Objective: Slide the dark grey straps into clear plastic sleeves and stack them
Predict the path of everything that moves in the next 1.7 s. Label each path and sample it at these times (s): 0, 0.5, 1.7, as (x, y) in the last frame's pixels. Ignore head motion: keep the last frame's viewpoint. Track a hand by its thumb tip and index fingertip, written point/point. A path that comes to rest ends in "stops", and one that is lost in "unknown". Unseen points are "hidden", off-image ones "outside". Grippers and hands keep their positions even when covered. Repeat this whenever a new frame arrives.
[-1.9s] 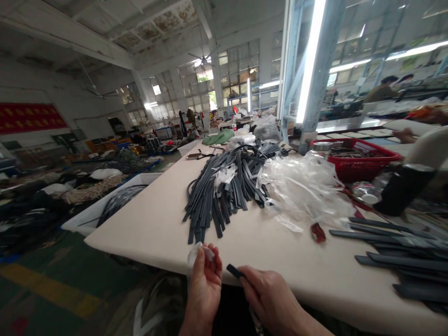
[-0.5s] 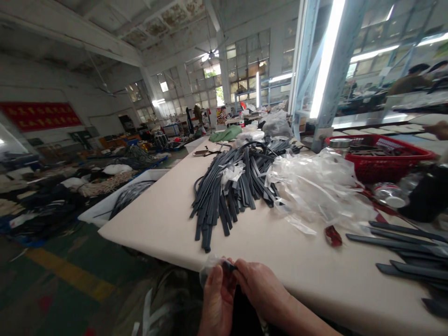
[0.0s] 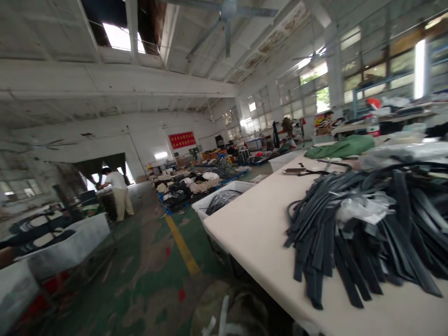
clear plastic sleeve: (316, 330) (302, 323) outside

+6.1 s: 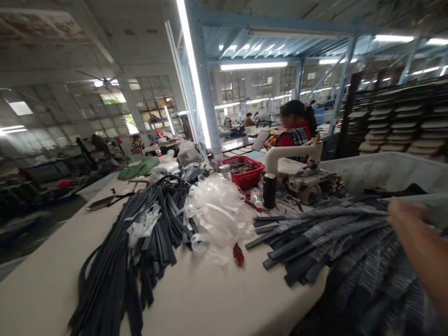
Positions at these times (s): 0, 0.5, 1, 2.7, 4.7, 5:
clear plastic sleeve: hidden (347, 80) (191, 282) hidden (34, 317) (43, 332)
dark grey strap: hidden hidden hidden hidden (116, 316) outside

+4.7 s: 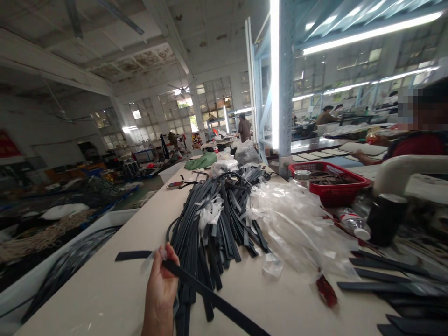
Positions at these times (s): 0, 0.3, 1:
clear plastic sleeve: (155, 259) (160, 272) (191, 304)
dark grey strap: (199, 288) (204, 310) outside
left hand: (162, 254)/(163, 248) (167, 274)/(168, 268) (212, 302)/(212, 296)

